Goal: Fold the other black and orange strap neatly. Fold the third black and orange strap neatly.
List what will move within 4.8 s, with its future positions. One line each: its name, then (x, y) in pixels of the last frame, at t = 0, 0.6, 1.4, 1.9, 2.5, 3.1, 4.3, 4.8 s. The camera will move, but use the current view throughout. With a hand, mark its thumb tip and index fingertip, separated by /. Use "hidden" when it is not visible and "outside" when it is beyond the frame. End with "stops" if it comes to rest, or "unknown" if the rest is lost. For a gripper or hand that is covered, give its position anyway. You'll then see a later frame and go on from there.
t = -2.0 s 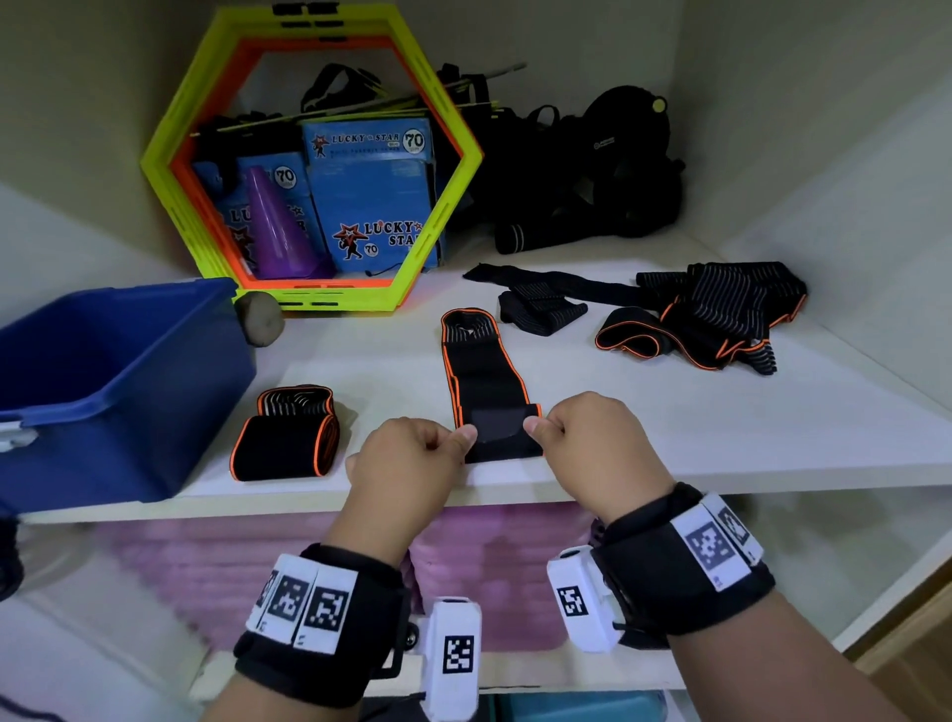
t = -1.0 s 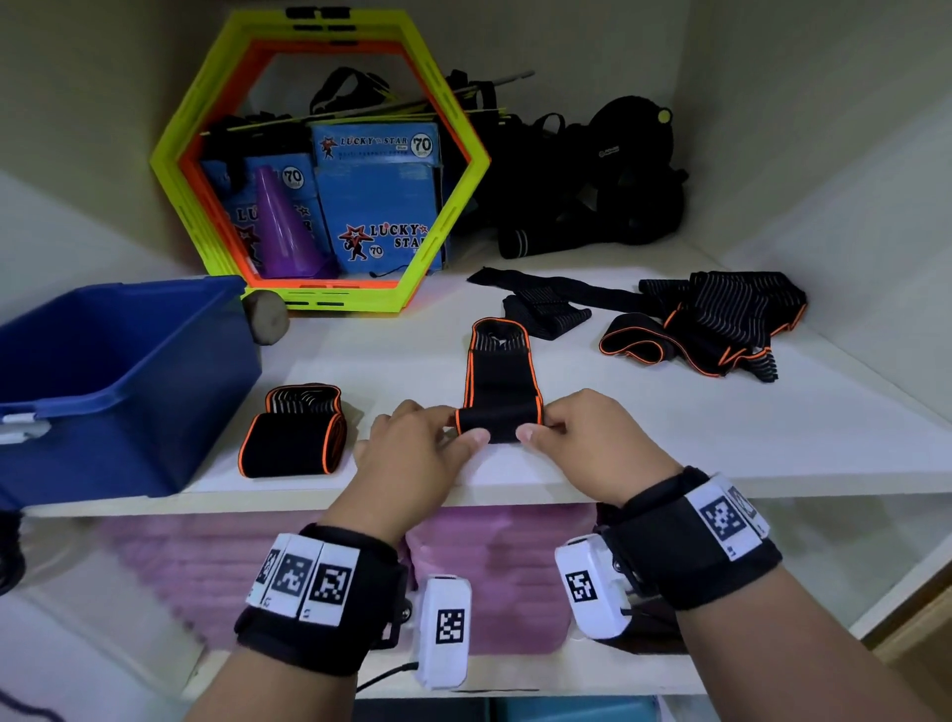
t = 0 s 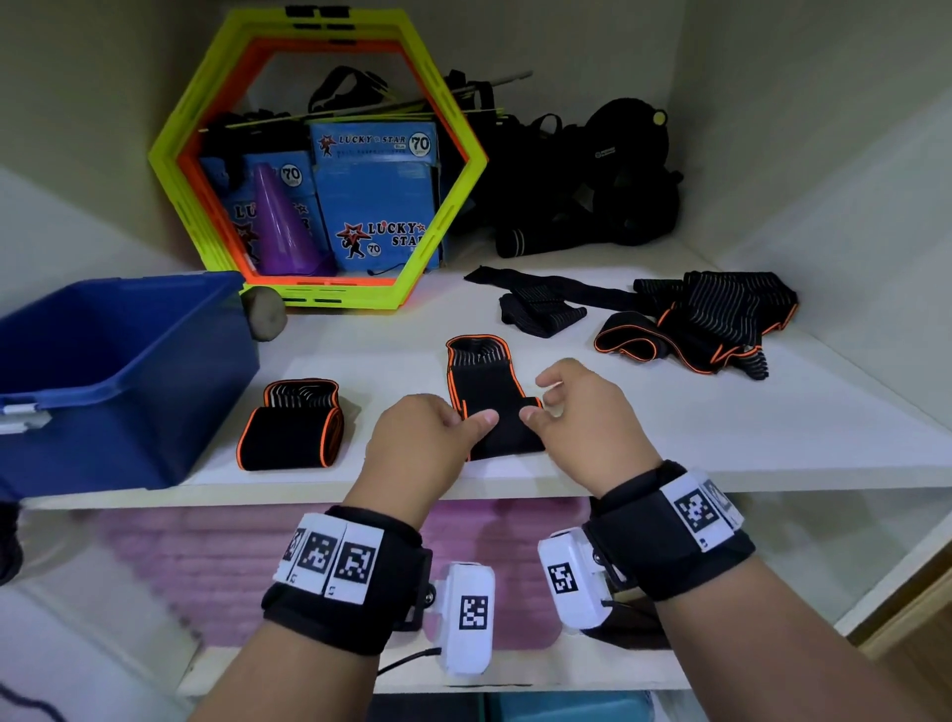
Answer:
black and orange strap: (491, 397) (494, 399) (498, 405) (497, 402) (409, 430) (367, 425) hidden hidden
black and orange strap: (674, 338) (674, 338) (674, 338) (674, 338) (674, 338) (674, 338) (713, 338) (718, 350)
left hand: (491, 408)/(460, 431) (473, 452)/(480, 384) (476, 397)/(448, 368) (539, 442)/(507, 372) (312, 455)/(311, 426) (276, 448)/(286, 421) (655, 342)/(656, 340) (719, 324)/(680, 307)
right hand: (526, 405)/(537, 389) (522, 439)/(515, 413) (535, 384)/(546, 361) (518, 365)/(491, 362) (431, 434)/(429, 405) (395, 429)/(411, 391) (761, 371)/(772, 362) (798, 340)/(817, 328)

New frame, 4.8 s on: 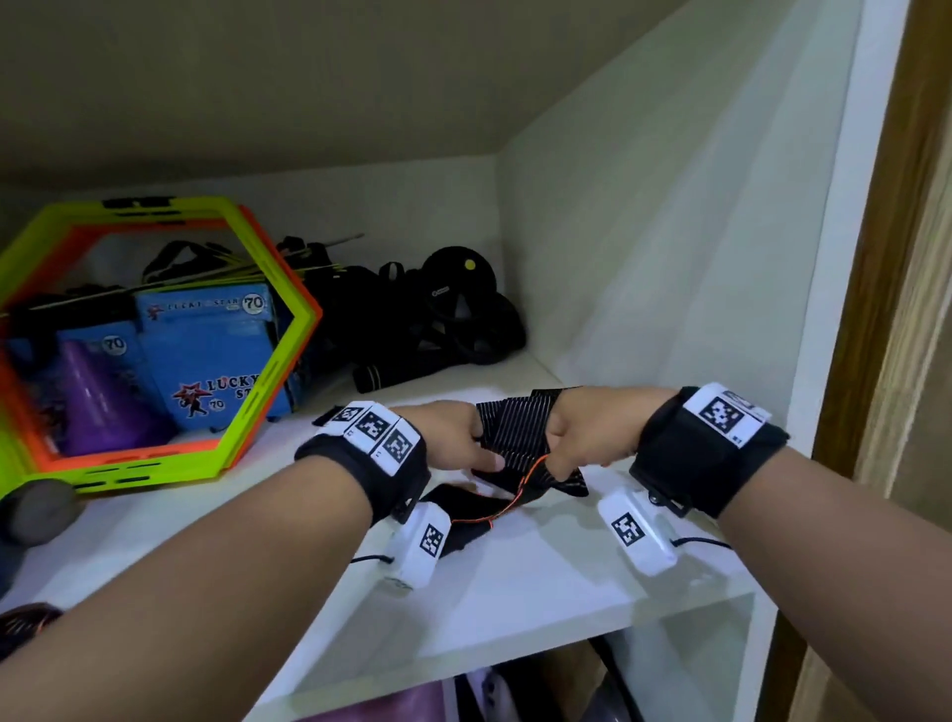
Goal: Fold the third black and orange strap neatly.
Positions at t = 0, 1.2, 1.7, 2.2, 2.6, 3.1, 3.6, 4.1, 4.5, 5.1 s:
black and orange strap: (498, 491) (447, 494) (394, 446) (310, 440) (317, 466) (302, 488) (281, 493) (288, 492) (304, 512) (296, 432)
left hand: (503, 460)/(478, 444) (383, 413)/(378, 404) (300, 334)/(299, 307) (284, 317)/(281, 281) (279, 361)/(302, 335) (237, 338)/(282, 324) (187, 306)/(242, 286) (208, 379)/(174, 354) (259, 425)/(253, 384) (243, 351)/(236, 272)
right hand: (552, 477)/(567, 462) (486, 459)/(521, 455) (428, 357)/(411, 350) (367, 349)/(354, 327) (329, 355)/(312, 343) (300, 352)/(300, 344) (256, 349)/(268, 325) (282, 359)/(292, 353) (280, 422)/(287, 375) (275, 461)/(288, 437)

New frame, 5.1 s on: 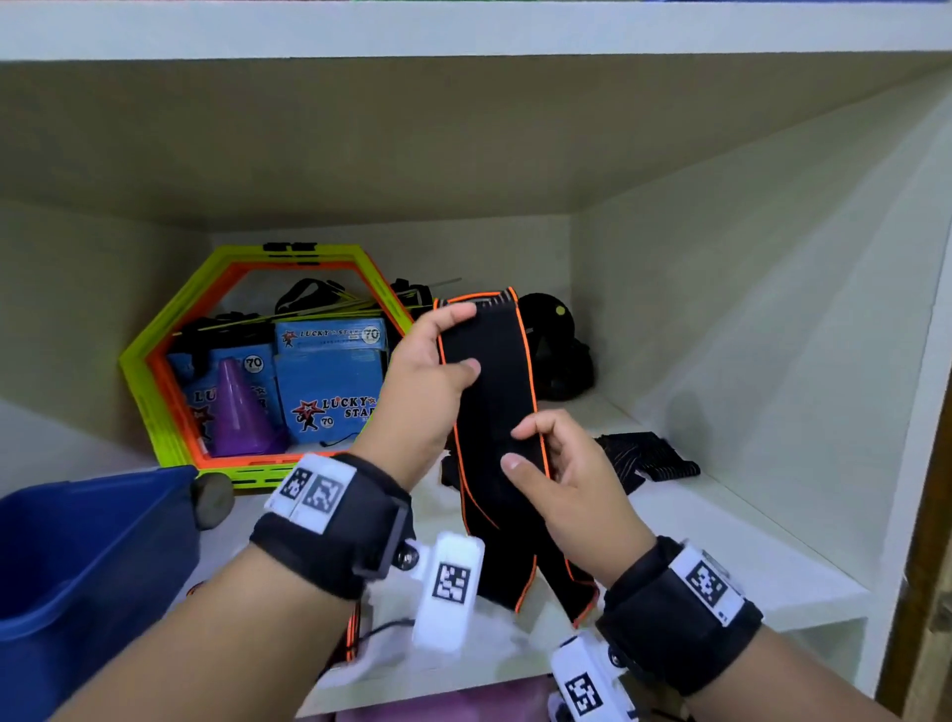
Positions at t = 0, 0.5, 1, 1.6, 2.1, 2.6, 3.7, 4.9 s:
black and orange strap: (495, 439) (496, 431) (494, 442) (495, 437) (507, 553) (500, 552) (508, 545) (505, 538)
left hand: (470, 373)/(480, 314) (460, 348)/(469, 296) (447, 357)/(454, 306) (464, 358)/(469, 309) (472, 471)/(486, 455) (462, 456)/(472, 461) (511, 612)/(504, 601) (495, 598)/(493, 600)
right hand: (507, 457)/(517, 439) (555, 484)/(554, 457) (561, 477)/(537, 467) (515, 521)/(514, 493) (567, 614)/(549, 609) (602, 574)/(586, 569) (557, 592)/(556, 580) (534, 606)/(540, 601)

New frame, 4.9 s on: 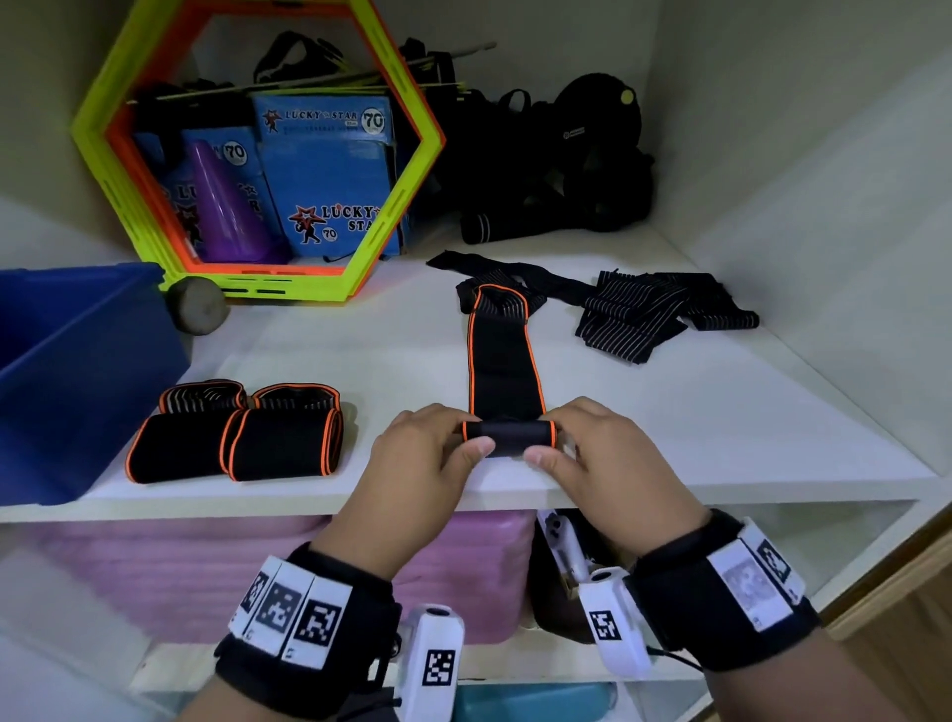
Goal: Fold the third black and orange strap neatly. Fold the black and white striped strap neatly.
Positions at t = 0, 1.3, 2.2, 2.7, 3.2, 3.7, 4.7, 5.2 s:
black and orange strap: (504, 375) (514, 389) (523, 375) (524, 389) (477, 403) (398, 407) hidden hidden
left hand: (484, 435)/(483, 436) (483, 414)/(483, 402) (477, 413)/(468, 430) (474, 391)/(463, 423) (450, 420)/(447, 427) (403, 387)/(383, 380) (520, 275)/(497, 284) (507, 282)/(508, 282)
right hand: (527, 448)/(535, 443) (531, 416)/(537, 388) (542, 396)/(571, 434) (554, 382)/(578, 418) (512, 417)/(508, 400) (460, 407)/(465, 391) (651, 293)/(649, 272) (646, 305)/(662, 301)

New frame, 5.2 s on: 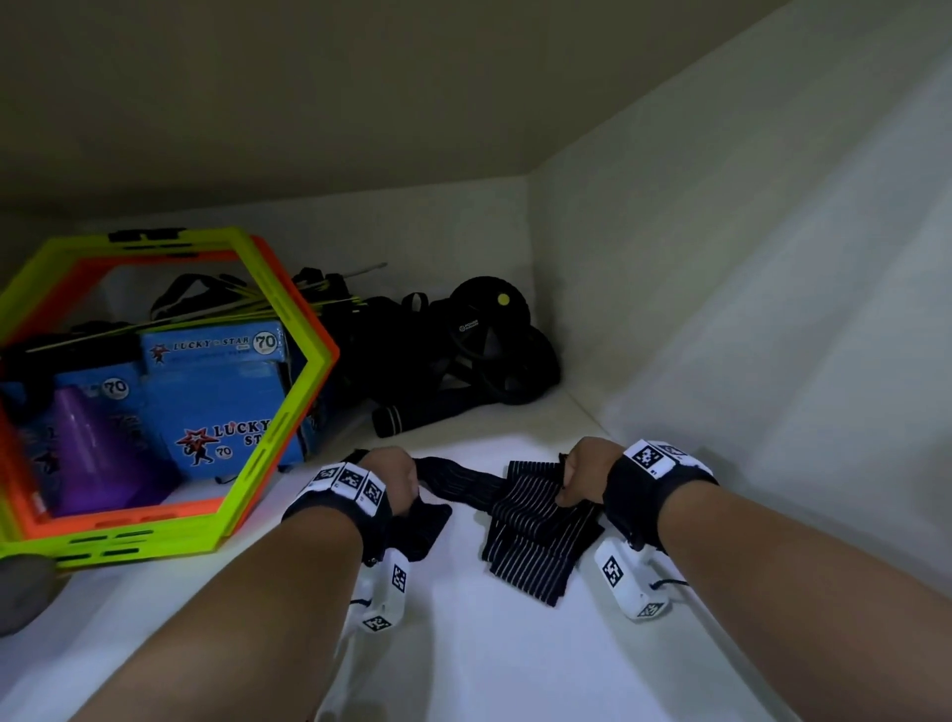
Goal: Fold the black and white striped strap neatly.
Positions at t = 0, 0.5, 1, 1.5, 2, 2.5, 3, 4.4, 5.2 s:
black and white striped strap: (538, 524) (520, 383) (480, 413) (465, 433) (447, 468) (412, 510) (411, 622) outside (441, 708)
left hand: (404, 496)/(409, 493) (394, 342)/(423, 335) (384, 279)/(433, 251) (389, 281)/(401, 256) (361, 297)/(351, 247) (358, 277)/(371, 219) (351, 402)/(365, 380) outside outside
right hand: (554, 506)/(572, 496) (504, 323)/(515, 310) (449, 250)/(467, 235) (425, 253)/(451, 244) (433, 272)/(458, 265) (391, 395)/(397, 367) outside outside outside

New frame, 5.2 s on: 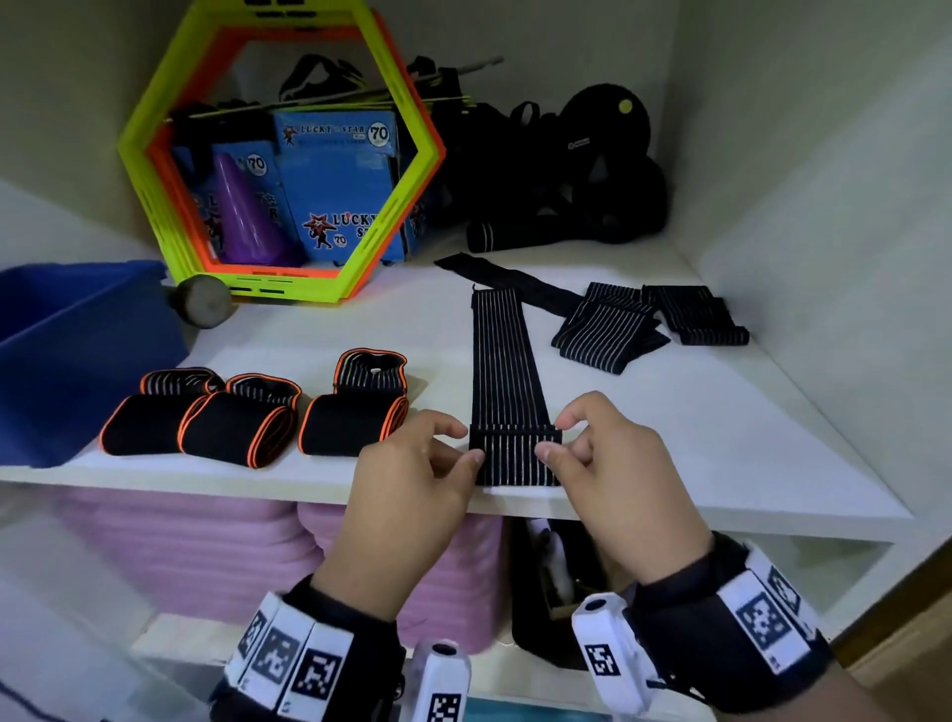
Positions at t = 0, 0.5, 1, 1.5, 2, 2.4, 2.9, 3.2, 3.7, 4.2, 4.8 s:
black and white striped strap: (509, 390) (507, 388) (507, 391) (519, 408) (516, 400) (515, 412) (516, 410) (532, 419) (526, 423) (537, 432) (538, 435)
left hand: (480, 454)/(473, 436) (514, 499)/(493, 460) (476, 475)/(477, 434) (482, 468)/(487, 468) (487, 468)/(484, 433) (487, 452)/(487, 446) (498, 486)/(495, 437) (497, 452)/(479, 399) (522, 500)/(503, 430) (496, 443)/(485, 421) (509, 465)/(504, 421)
right hand: (543, 443)/(560, 430) (524, 498)/(528, 451) (546, 463)/(556, 477) (540, 458)/(555, 452) (545, 462)/(569, 483) (538, 452)/(566, 458) (544, 475)/(547, 449) (553, 436)/(597, 481) (550, 488)/(559, 452) (575, 452)/(581, 411) (553, 467)/(559, 420)

